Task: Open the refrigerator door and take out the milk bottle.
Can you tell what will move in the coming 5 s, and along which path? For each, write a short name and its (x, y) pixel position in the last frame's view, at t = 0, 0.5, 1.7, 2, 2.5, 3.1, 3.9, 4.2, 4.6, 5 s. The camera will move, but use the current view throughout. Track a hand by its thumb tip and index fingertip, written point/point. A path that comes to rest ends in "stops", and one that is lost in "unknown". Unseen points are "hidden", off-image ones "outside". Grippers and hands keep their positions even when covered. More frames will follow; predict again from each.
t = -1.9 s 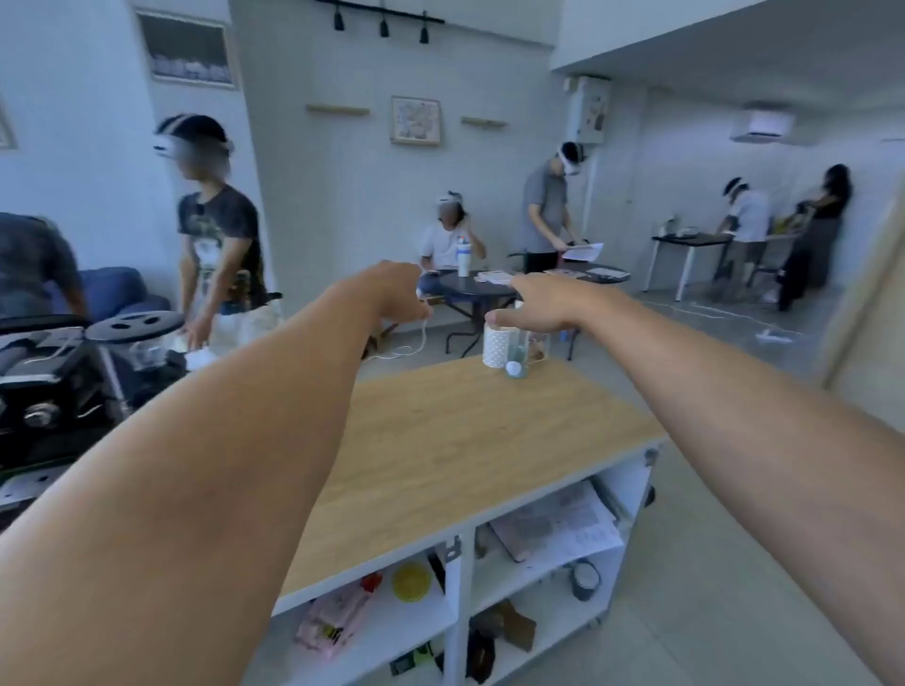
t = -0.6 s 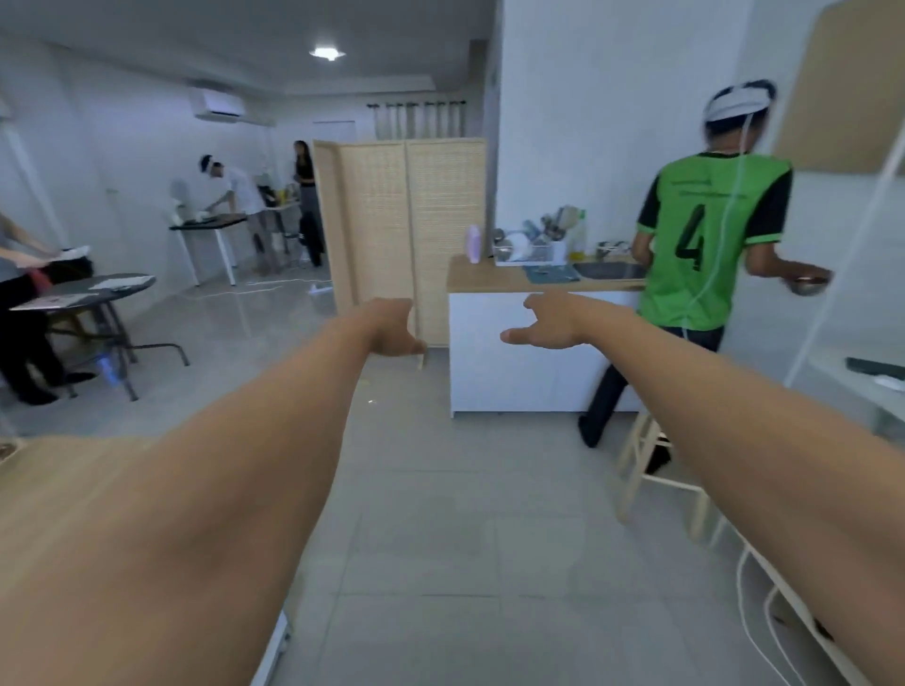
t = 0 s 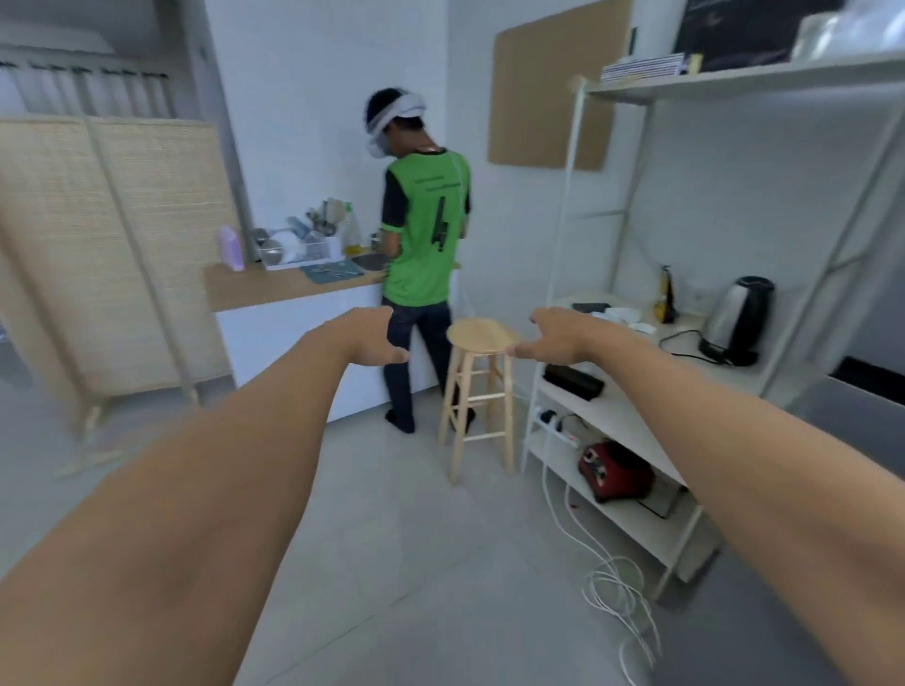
gray lower refrigerator door: (799, 594) (799, 594) (799, 594) (799, 594) (877, 469) (879, 488) outside outside outside outside
left hand: (409, 349)/(386, 302) (605, 376)/(587, 335) (786, 443)/(771, 410) (801, 449)/(799, 420) (804, 446)/(806, 423) (804, 449)/(803, 424) (853, 680)/(860, 592) outside outside outside
right hand: (508, 347)/(535, 317) (731, 362)/(776, 345) (882, 408)/outside (897, 412)/outside outside outside outside outside outside unknown

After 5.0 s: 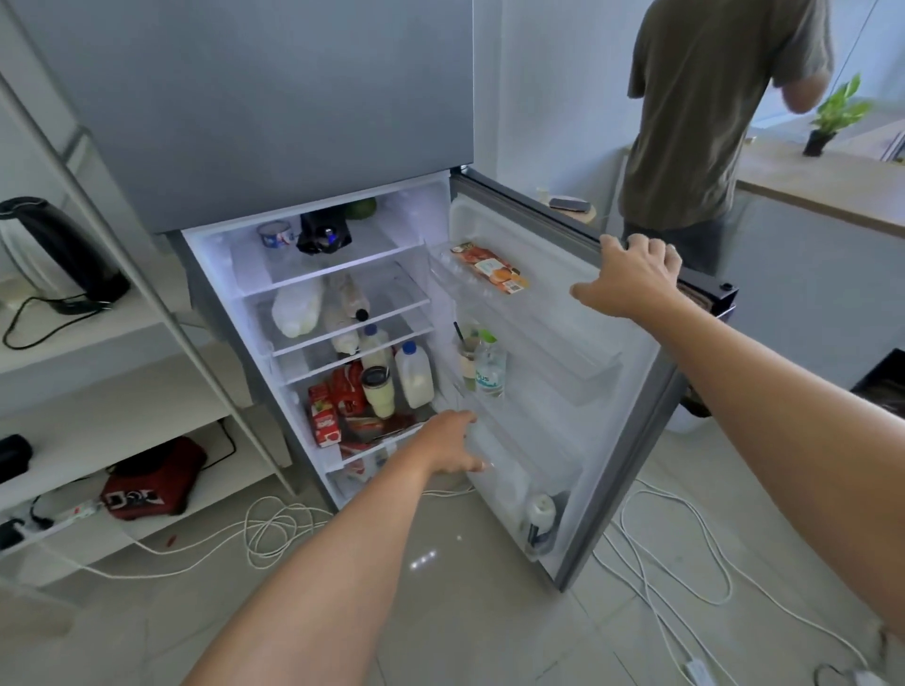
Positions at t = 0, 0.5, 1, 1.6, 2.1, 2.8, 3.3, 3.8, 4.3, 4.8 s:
translucent white plastic milk bottle: (506, 488) (506, 488) (506, 488) (506, 488) (529, 472) (447, 464) (347, 418) (263, 316) (240, 221) (248, 228)
white plastic bottle cap: hidden hidden hidden hidden hidden (446, 429) (331, 363) (232, 226) (193, 95) (197, 95)
left hand: (487, 466)/(470, 415) (456, 470)/(449, 422) (471, 484)/(456, 437) (479, 485)/(466, 447) (469, 481)/(459, 449) (407, 477)/(388, 445) (342, 448)/(302, 411) (294, 328)/(232, 286) (259, 224)/(202, 197) (264, 220)/(218, 204)
right hand: (577, 290)/(606, 248) (487, 460)/(502, 448) (504, 485)/(528, 481) (514, 477)/(534, 485) (514, 469)/(536, 475) (451, 455)/(463, 459) (343, 386)/(351, 395) (253, 256)/(271, 277) (220, 127)/(247, 162) (474, 176)/(499, 171)

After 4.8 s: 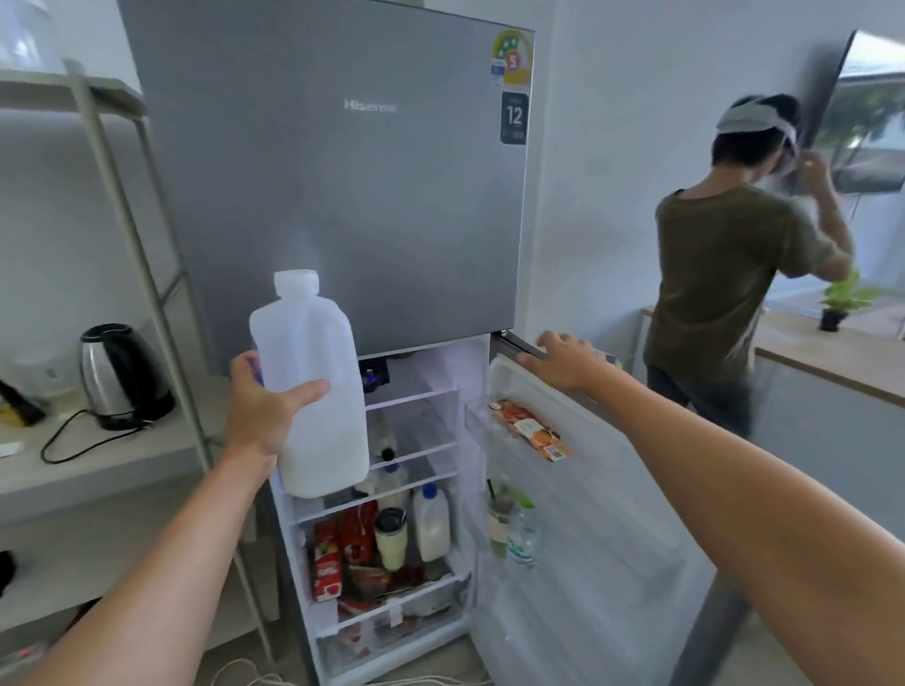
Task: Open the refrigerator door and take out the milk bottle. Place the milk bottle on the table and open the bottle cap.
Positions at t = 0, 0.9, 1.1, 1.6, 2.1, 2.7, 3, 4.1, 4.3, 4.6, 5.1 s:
gray lower refrigerator door: (587, 545) (548, 553) (507, 552) (393, 545) (371, 509) (382, 478) (384, 473) (265, 450) hidden hidden hidden
translucent white plastic milk bottle: (311, 389) (281, 389) (247, 389) (83, 417) (97, 441) (158, 410) (152, 411) outside outside hidden hidden
white plastic bottle cap: (297, 283) (264, 278) (225, 274) (38, 287) (76, 331) (139, 320) (133, 320) outside outside hidden hidden
left hand: (328, 386)/(289, 364) (297, 387)/(258, 359) (261, 388)/(226, 360) (96, 414)/(59, 387) (119, 436)/(69, 415) (174, 409)/(125, 388) (169, 409)/(120, 392) outside outside unknown
right hand: (520, 354)/(542, 347) (527, 410)/(551, 388) (483, 424)/(502, 400) (332, 446)/(363, 439) (271, 413)/(303, 408) (286, 389)/(306, 391) (287, 387)/(304, 389) outside outside unknown

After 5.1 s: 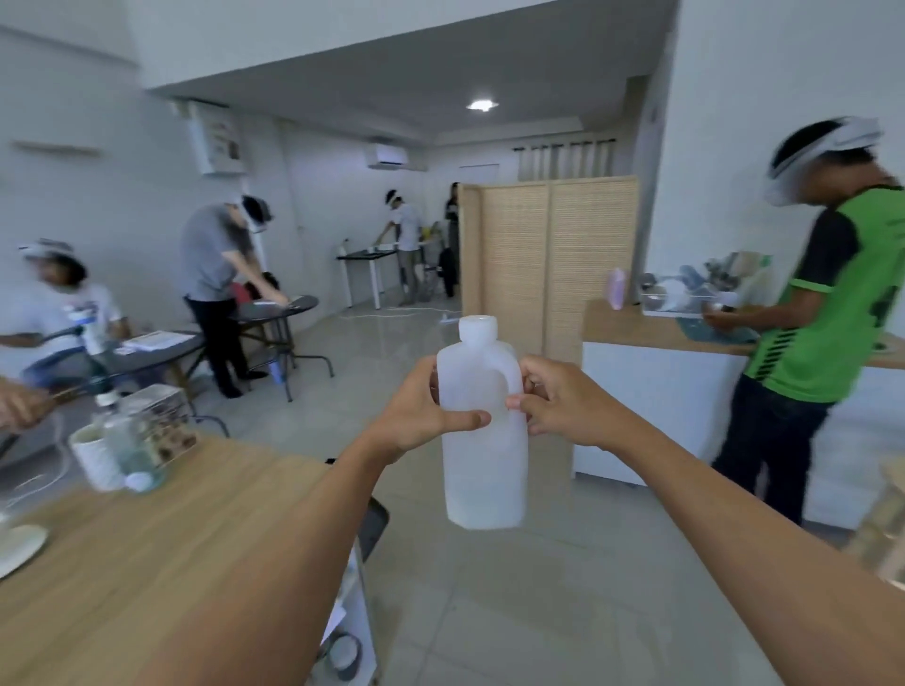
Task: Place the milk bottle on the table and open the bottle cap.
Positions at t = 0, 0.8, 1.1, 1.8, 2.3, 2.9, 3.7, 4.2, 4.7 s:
translucent white plastic milk bottle: (482, 427) (196, 543) outside outside outside outside outside outside outside
white plastic bottle cap: (478, 328) (137, 434) outside outside outside outside outside outside outside
left hand: (487, 419)/(465, 365) (202, 533)/(119, 486) (7, 680)/outside outside outside outside outside outside outside
right hand: (510, 399)/(506, 395) (214, 494)/(207, 488) (20, 625)/(7, 615) outside outside outside outside outside outside

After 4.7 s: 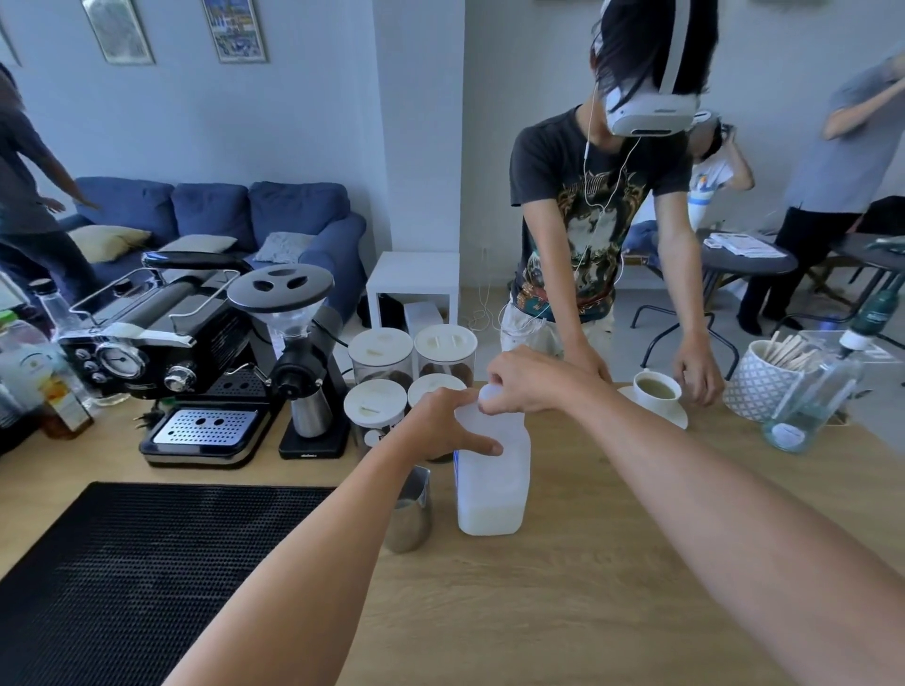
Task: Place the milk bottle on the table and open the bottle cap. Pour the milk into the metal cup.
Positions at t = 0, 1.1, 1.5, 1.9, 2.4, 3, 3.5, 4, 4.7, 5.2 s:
translucent white plastic milk bottle: (492, 467) (494, 465) (495, 467) (497, 466) (497, 466) (493, 465) (489, 466) (515, 472) (541, 494) (542, 511)
white plastic bottle cap: (491, 396) (529, 365) (577, 449) (570, 596) (569, 623) stops
metal cup with handle: (406, 511) (406, 511) (406, 511) (406, 511) (406, 511) (406, 511) (404, 505) (436, 516) stops
left hand: (500, 448)/(491, 405) (501, 446)/(493, 403) (507, 451)/(486, 404) (505, 450)/(489, 411) (506, 448)/(486, 399) (349, 451)/(356, 444) (369, 516)/(372, 525) (394, 520)/(393, 542) stops
right hand: (491, 405)/(510, 398) (517, 378)/(517, 358) (564, 462)/(594, 445) (558, 615)/(578, 560) (553, 641)/(568, 578) (516, 462)/(529, 440) (508, 432)/(512, 460) (523, 424)/(543, 447) (506, 455)/(537, 463) (491, 479)/(513, 486)

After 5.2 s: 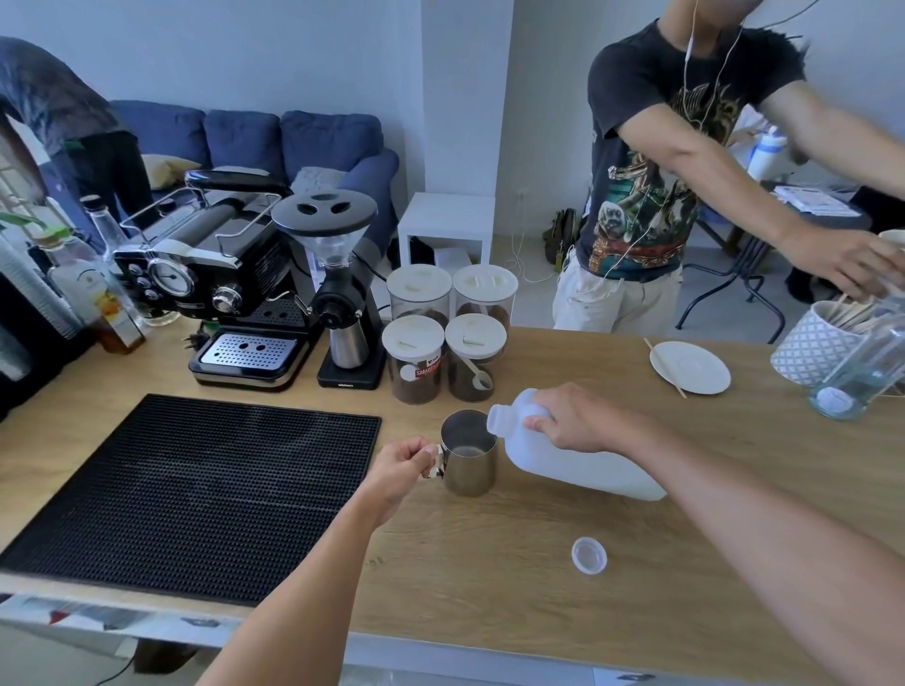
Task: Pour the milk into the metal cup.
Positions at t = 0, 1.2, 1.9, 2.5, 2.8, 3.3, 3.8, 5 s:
translucent white plastic milk bottle: (580, 450) (595, 445) stops

